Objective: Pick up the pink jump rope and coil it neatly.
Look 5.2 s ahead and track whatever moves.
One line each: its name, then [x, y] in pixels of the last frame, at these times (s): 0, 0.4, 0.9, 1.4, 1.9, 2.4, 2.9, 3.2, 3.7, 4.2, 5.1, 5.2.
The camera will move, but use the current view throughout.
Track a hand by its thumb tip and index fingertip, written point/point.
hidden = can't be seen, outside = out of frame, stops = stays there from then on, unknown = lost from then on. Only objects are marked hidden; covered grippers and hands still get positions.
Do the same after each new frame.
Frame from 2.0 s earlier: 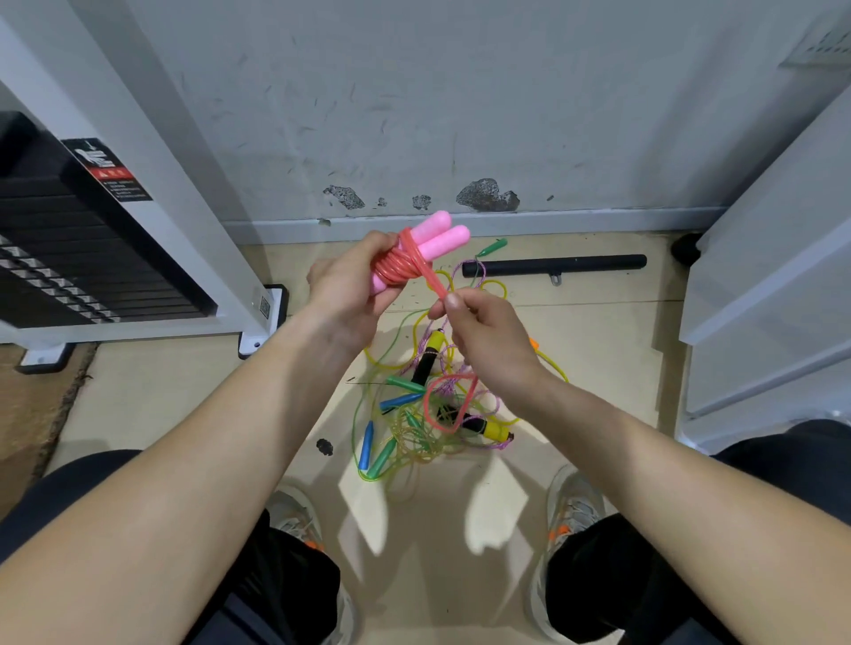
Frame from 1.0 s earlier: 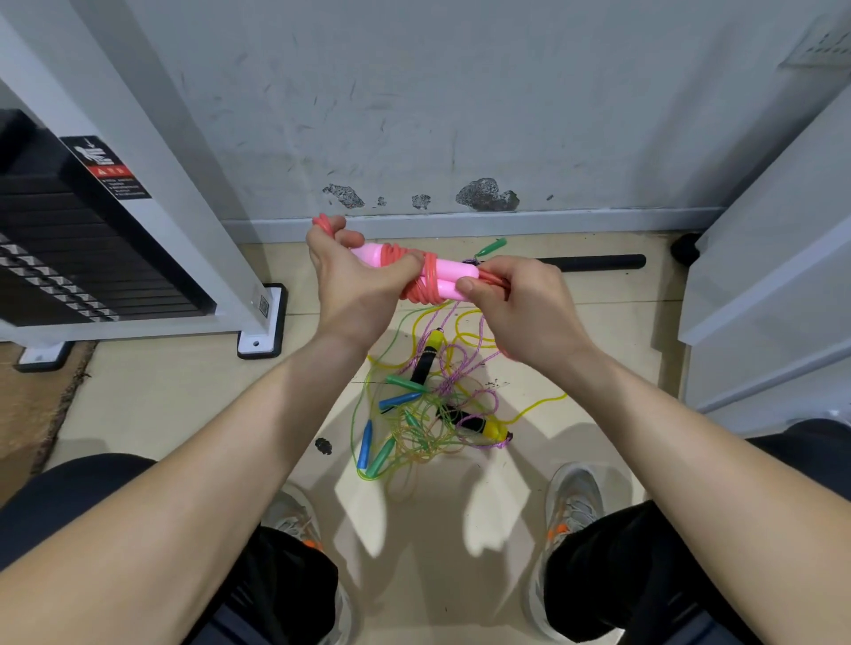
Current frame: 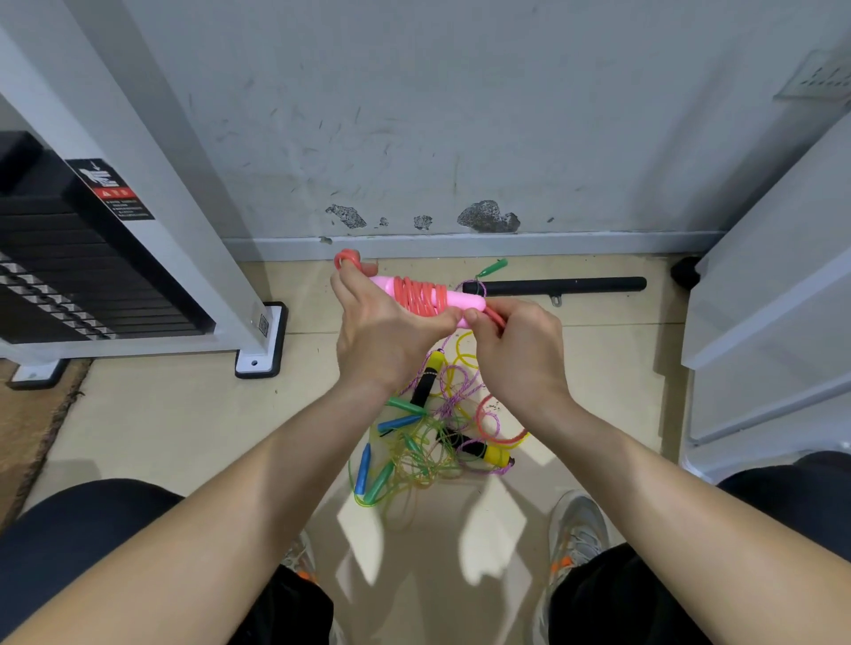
pink jump rope: [420, 297] [406, 300] [406, 288] [404, 293] [411, 286] [430, 310] [417, 325] [418, 334] [444, 354] [488, 379] [463, 350] [464, 356]
left hand: [463, 306]/[368, 257] [447, 302]/[354, 276] [444, 288]/[360, 286] [443, 293]/[353, 275] [443, 291]/[358, 249] [454, 334]/[398, 253] [438, 356]/[391, 248] [430, 372]/[402, 264] [455, 384]/[428, 290] [507, 417]/[472, 298] [395, 256]/[427, 268] [398, 263]/[437, 275]
right hand: [476, 307]/[472, 329] [476, 301]/[466, 313] [479, 304]/[469, 297] [485, 344]/[465, 323] [465, 305]/[456, 308] [470, 330]/[461, 340] [454, 357]/[433, 371] [460, 401]/[410, 394] [427, 315]/[419, 338] [483, 277]/[468, 277] [480, 268]/[496, 307] [476, 278]/[495, 322]

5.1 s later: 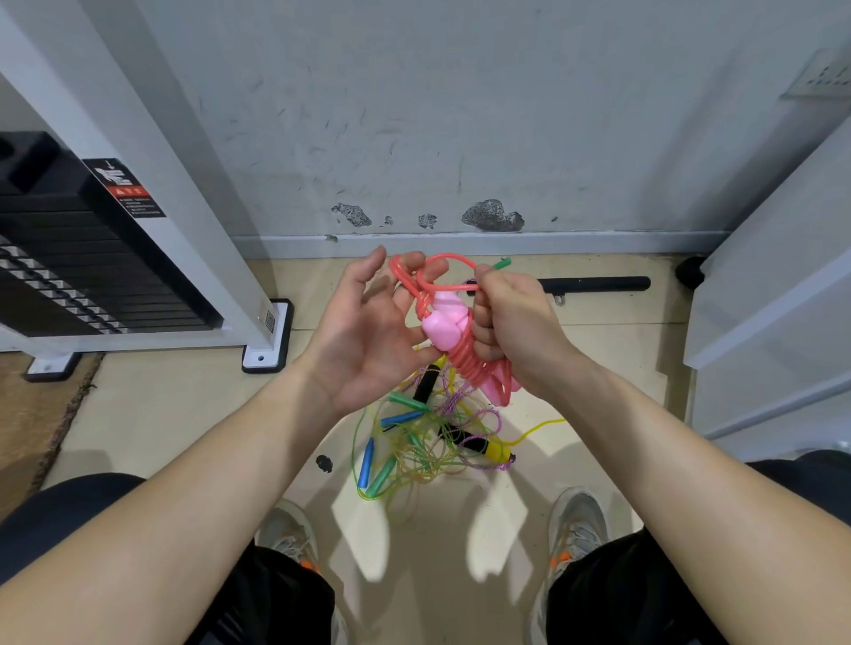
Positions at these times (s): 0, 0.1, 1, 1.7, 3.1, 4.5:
pink jump rope: [461, 344] [462, 351] [484, 355] [479, 352] [478, 365] [424, 387]
left hand: [396, 253]/[428, 265] [399, 260]/[437, 272] [419, 293]/[452, 295] [427, 301]/[461, 304] [430, 311]/[452, 324] [434, 310]/[429, 289]
right hand: [480, 265]/[494, 303] [475, 275]/[493, 318] [449, 303]/[462, 296] [463, 276]/[469, 294] [454, 307]/[454, 300] [416, 352]/[428, 361]

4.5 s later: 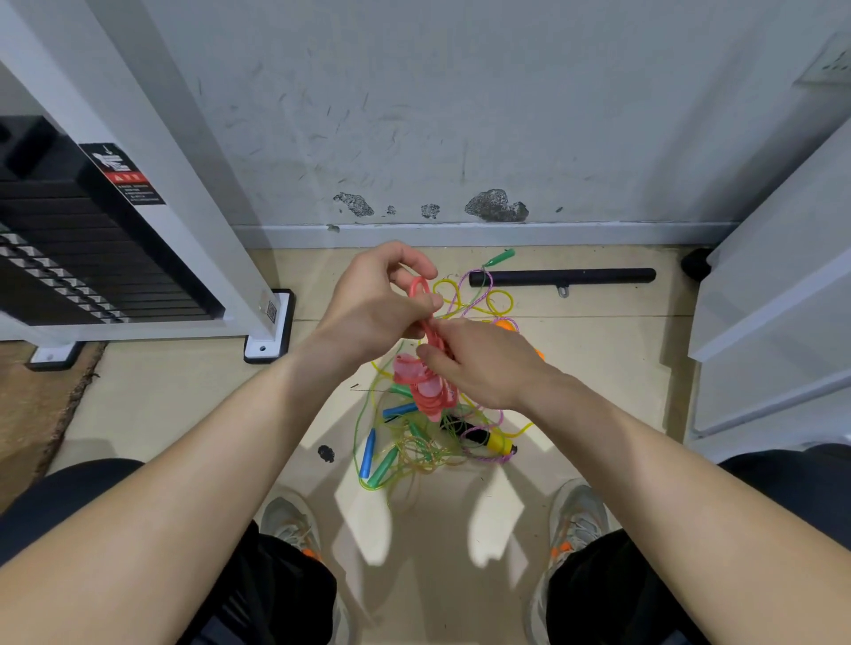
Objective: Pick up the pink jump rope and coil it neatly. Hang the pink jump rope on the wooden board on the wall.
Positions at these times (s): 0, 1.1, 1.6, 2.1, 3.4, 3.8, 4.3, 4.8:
pink jump rope: [427, 378] [455, 377] [459, 222] hidden hidden hidden hidden hidden
left hand: [437, 299]/[432, 277] [415, 298]/[420, 274] [431, 169]/[433, 176] outside unknown
right hand: [418, 342]/[431, 352] [486, 267]/[472, 281] [488, 178]/[481, 165] outside unknown

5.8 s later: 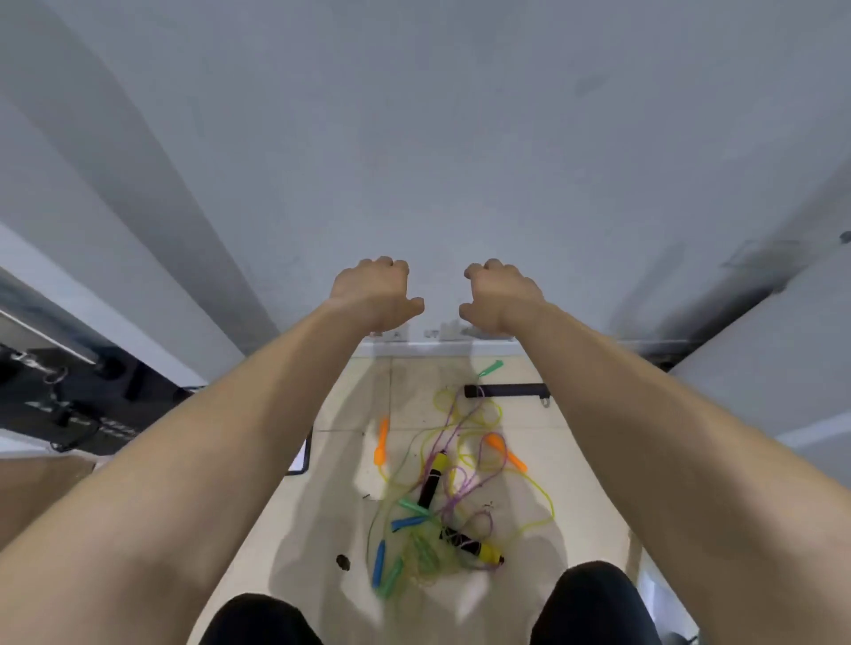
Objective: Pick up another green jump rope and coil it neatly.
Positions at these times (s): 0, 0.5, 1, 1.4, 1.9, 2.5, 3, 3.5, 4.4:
green jump rope: [415, 509] [415, 509] [415, 509] [422, 517] [425, 523] [352, 464] [439, 517] [343, 465] [413, 485]
left hand: [416, 296]/[398, 274] [415, 458]/[401, 436] [397, 566]/[394, 557] [411, 520]/[417, 504] [423, 518]/[425, 520] [335, 451]/[357, 460] [460, 534]/[466, 548] [346, 447]/[361, 451] [426, 476]/[437, 496]
right hand: [469, 304]/[472, 277] [470, 456]/[477, 431] [456, 556]/[460, 542] [441, 541]/[441, 523] [452, 547]/[455, 512] [470, 536]/[472, 557] [472, 474]/[462, 480] [466, 533]/[461, 555] [475, 531]/[466, 529]

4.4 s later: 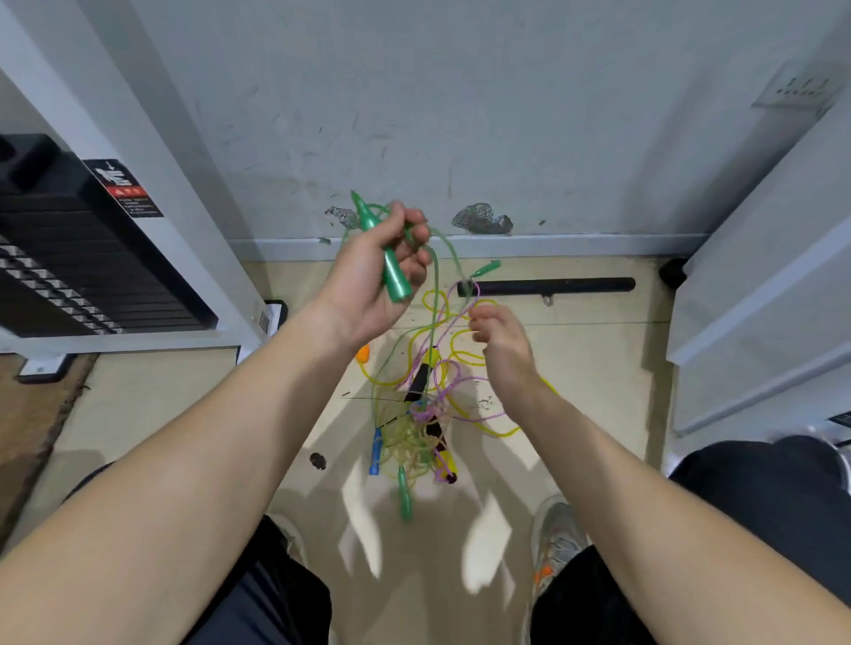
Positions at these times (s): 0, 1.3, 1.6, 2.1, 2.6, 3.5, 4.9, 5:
green jump rope: [388, 259] [407, 254] [388, 225] [371, 267] [420, 285] [336, 243] [365, 306] [361, 310]
left hand: [403, 207]/[418, 222] [436, 253]/[447, 274] [414, 172]/[435, 187] [393, 271]/[401, 283] [439, 290]/[441, 304] [360, 225]/[370, 238] [387, 268]/[404, 288] [387, 274]/[410, 289]
right hand: [472, 324]/[460, 325] [523, 197]/[502, 217] [425, 372]/[412, 336] [453, 226]/[452, 235] [460, 146]/[456, 155] [462, 254]/[452, 257] [525, 277]/[518, 294] [526, 298]/[522, 316]

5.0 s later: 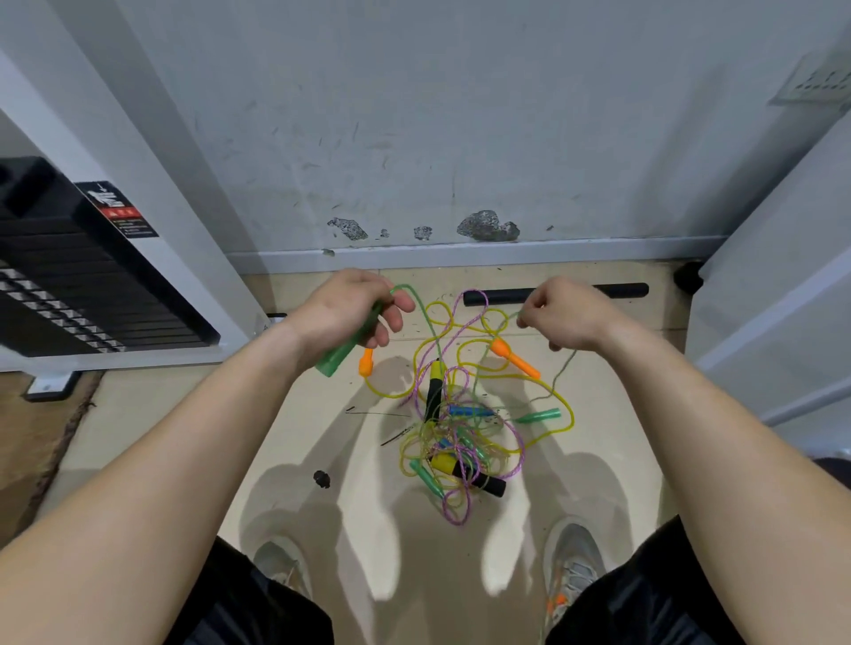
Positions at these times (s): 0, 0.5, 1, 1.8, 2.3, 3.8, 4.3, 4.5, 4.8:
green jump rope: [356, 332] [469, 340] [415, 342] [453, 418] [425, 415] [393, 425] [421, 454] [420, 457] [439, 421]
left hand: [383, 294]/[407, 309] [499, 369]/[500, 357] [439, 286]/[456, 302] [401, 374]/[412, 384] [431, 374]/[452, 382] [424, 364]/[451, 393] [445, 390]/[468, 412] [453, 392]/[451, 431] [436, 360]/[452, 367]
right hand: [532, 316]/[527, 334] [489, 241]/[479, 237] [540, 316]/[524, 320] [513, 427]/[520, 433] [440, 388]/[442, 384] [434, 360]/[440, 358] [436, 375]/[462, 367] [442, 361]/[478, 361] [438, 341]/[455, 361]

